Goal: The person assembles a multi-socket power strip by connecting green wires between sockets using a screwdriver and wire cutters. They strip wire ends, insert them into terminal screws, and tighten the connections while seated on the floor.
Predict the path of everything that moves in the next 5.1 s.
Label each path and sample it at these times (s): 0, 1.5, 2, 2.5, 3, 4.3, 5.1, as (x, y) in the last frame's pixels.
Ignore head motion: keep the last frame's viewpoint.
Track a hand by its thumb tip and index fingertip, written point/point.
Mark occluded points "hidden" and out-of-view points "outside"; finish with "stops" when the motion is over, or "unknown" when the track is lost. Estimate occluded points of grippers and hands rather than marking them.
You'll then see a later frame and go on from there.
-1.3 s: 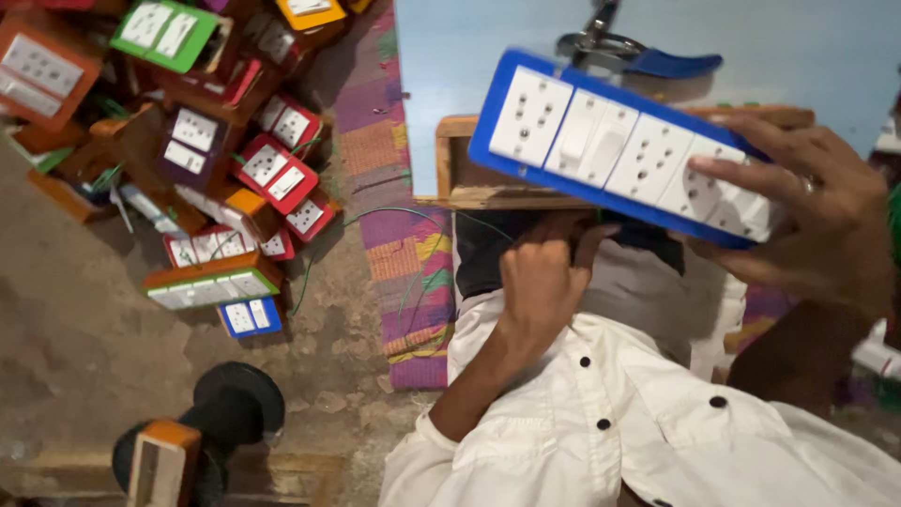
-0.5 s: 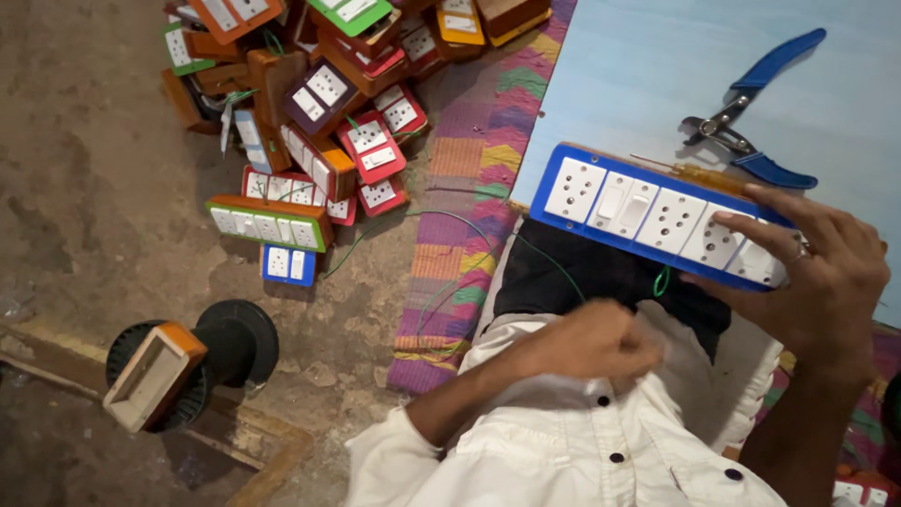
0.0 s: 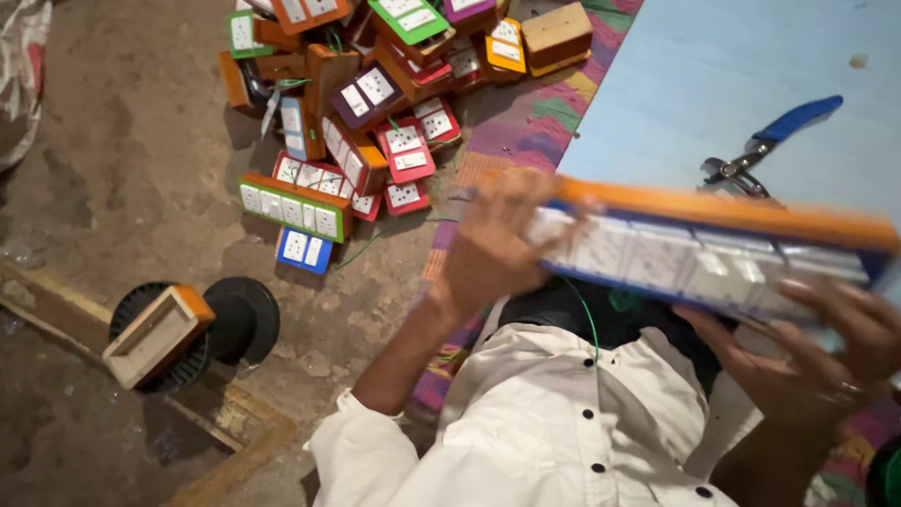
blue socket panel: (697, 268) (377, 25) stops
long wooden box base: (711, 215) (356, 62) stops
red socket panel: hidden outside outside (877, 325) (746, 306) (766, 266) (777, 211)
long wooden box base: hidden outside outside outside (805, 274) (802, 299) (826, 276)
blue-handled wire cutters: (746, 162) (746, 162) (746, 162) (775, 180) (795, 192) (830, 126) (830, 126)
yellow screwdriver: (732, 210) (732, 210) (732, 210) (756, 214) (779, 217) (747, 206) hidden
left hand: (557, 238)/(589, 207) (550, 166)/(544, 135) (720, 259)/(728, 197) (805, 280)/(869, 224) (900, 139)/outside (682, 264)/(677, 150) (690, 222)/(653, 132)
right hand: (744, 318)/(794, 298) outside (878, 360)/outside outside (796, 374)/(833, 308) outside outside

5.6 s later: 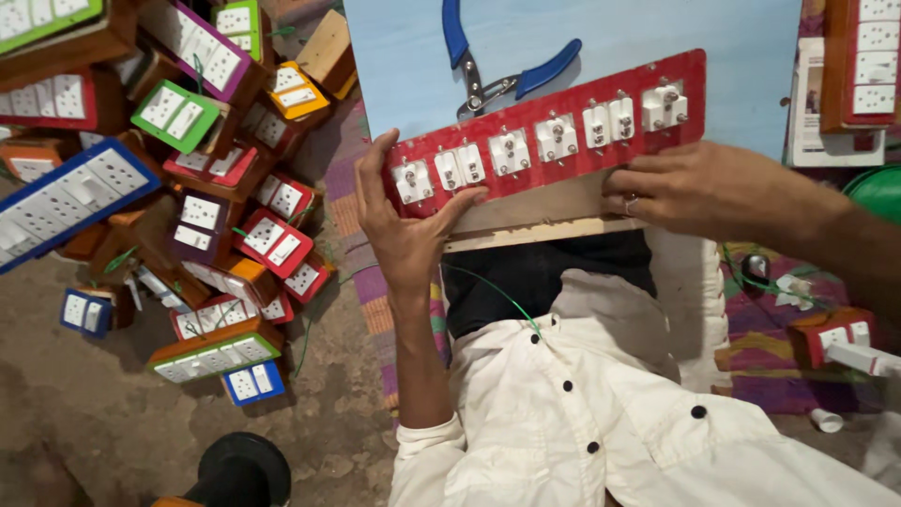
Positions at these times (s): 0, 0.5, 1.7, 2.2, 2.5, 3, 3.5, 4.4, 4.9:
right hand: (662, 206)/(608, 199) (686, 112)/(687, 104) (624, 128)/(652, 147) (655, 133)/(664, 168) (675, 194)/(673, 172) (690, 209)/(629, 200) (685, 201)/(624, 193) (678, 209)/(610, 207) (690, 208)/(616, 203)

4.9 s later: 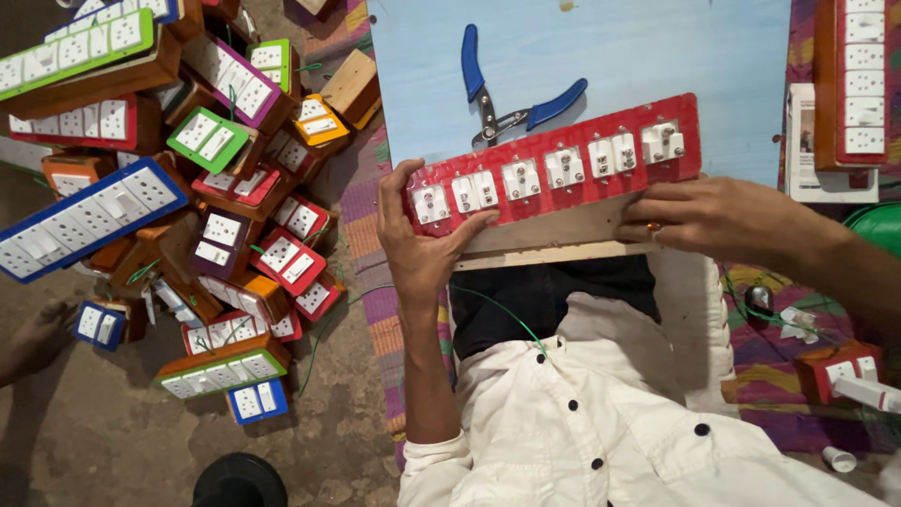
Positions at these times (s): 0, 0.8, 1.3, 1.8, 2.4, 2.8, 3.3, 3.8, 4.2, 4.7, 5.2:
right hand: (685, 236)/(615, 230) (609, 158)/(616, 149) (600, 161)/(608, 152) (590, 155)/(612, 145) (685, 240)/(633, 222) (664, 240)/(610, 227) (616, 174)/(624, 170) (607, 178)/(629, 169) (621, 195)/(650, 182) (708, 236)/(691, 218) (677, 235)/(606, 216)

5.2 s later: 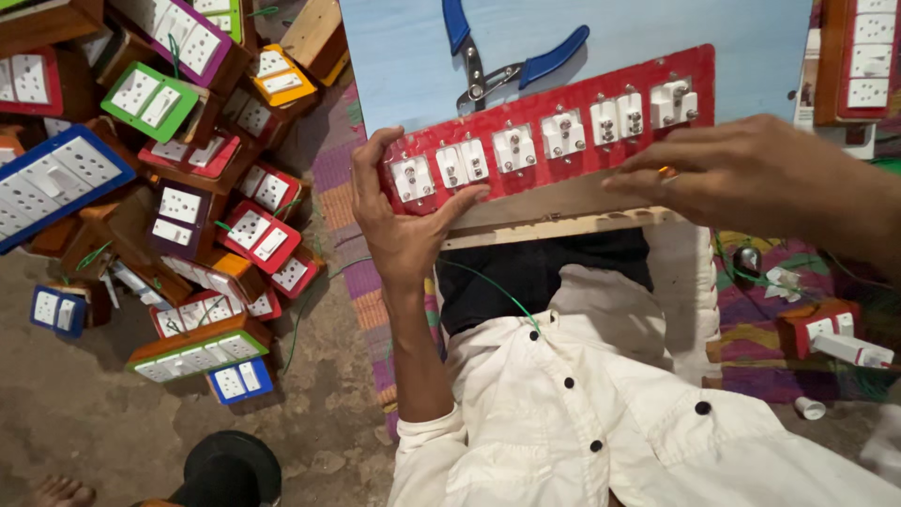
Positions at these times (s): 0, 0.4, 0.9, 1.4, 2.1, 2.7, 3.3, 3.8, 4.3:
left hand: (487, 191)/(400, 135) (485, 194)/(397, 136) (483, 196)/(399, 136) (476, 194)/(392, 133) stops
right hand: (676, 204)/(602, 185) (621, 213)/(559, 222) (566, 206)/(563, 186) (492, 189)/(493, 158) (486, 186)/(485, 140) (518, 193)/(488, 167) (527, 175)/(530, 154) (511, 161)/(493, 148) (473, 196)/(471, 180)

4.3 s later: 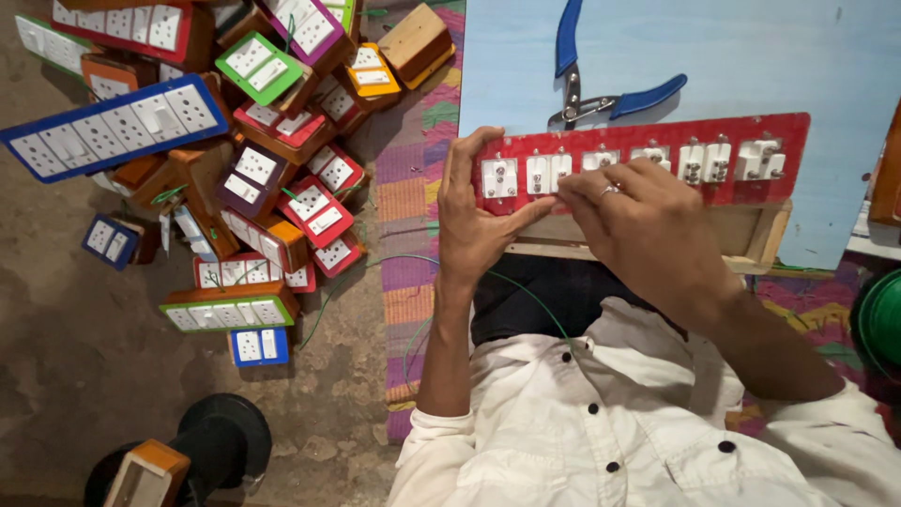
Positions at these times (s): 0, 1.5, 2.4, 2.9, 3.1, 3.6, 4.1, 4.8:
red socket panel: (636, 161) (658, 158) (660, 161) (660, 158) (660, 155) (642, 156) (649, 178) (650, 191)
long wooden box base: (612, 237) (612, 237) (612, 237) (612, 237) (612, 237) (612, 237) (647, 225) (644, 233)
left hand: (556, 203)/(497, 131) (562, 198)/(506, 119) (564, 200)/(511, 122) (570, 200)/(506, 119) (567, 197)/(509, 119) (567, 191)/(506, 125) (571, 194)/(522, 126) (439, 280)/(436, 270)
right hand: (568, 200)/(571, 185) (565, 190)/(587, 166) (568, 201)/(594, 181) (575, 197)/(595, 179) (571, 192)/(595, 179) (811, 105)/(815, 68) (838, 155)/(824, 119) (837, 224)/(826, 140)

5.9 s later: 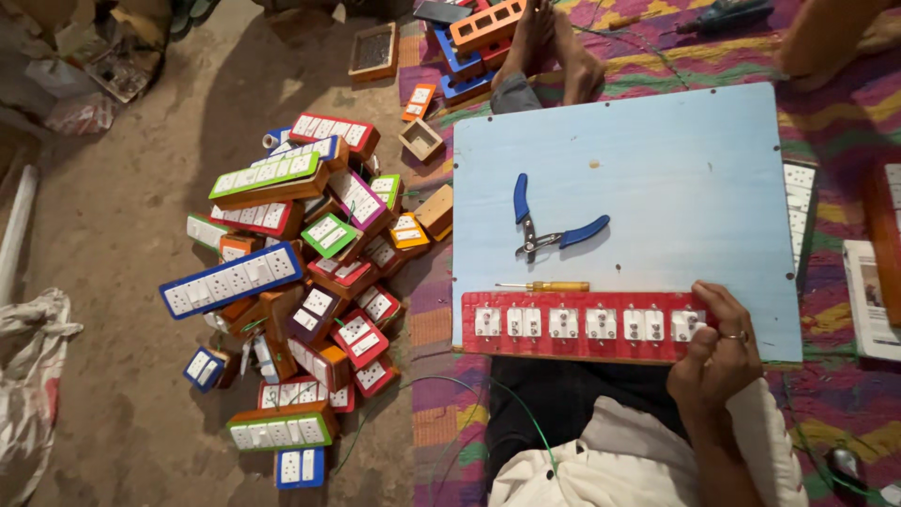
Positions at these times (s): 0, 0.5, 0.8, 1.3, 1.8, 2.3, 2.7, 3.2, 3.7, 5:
long wooden box base: (587, 358) (589, 358) (588, 355) (594, 354) (591, 355) (592, 357) (599, 360) (606, 354) stops
blue-handled wire cutters: (539, 234) (539, 234) (539, 234) (539, 234) (539, 234) (539, 234) (539, 234) (542, 222) (661, 166) (644, 385)
thin green wire: (518, 400) (518, 400) (518, 400) (518, 400) (518, 400) (518, 400) (518, 400) (558, 385) (558, 335) (575, 338)
left hand: (448, 464)/(452, 464) (449, 464)/(452, 465) (450, 468)/(454, 468) (450, 469)/(453, 470) (453, 458)/(456, 461) (465, 443)/(467, 445) (476, 432)/(472, 410) (553, 421)/(561, 398) (580, 371)/(587, 351) (606, 386)/(590, 372)
right hand: (715, 317)/(699, 288) (712, 315)/(702, 291) (707, 308)/(702, 284) (709, 304)/(709, 284) (706, 305)/(705, 285) (703, 306)/(703, 285) (729, 312)/(713, 286) (534, 256)/(512, 224) (642, 187)/(667, 141) (620, 385)/(641, 367)

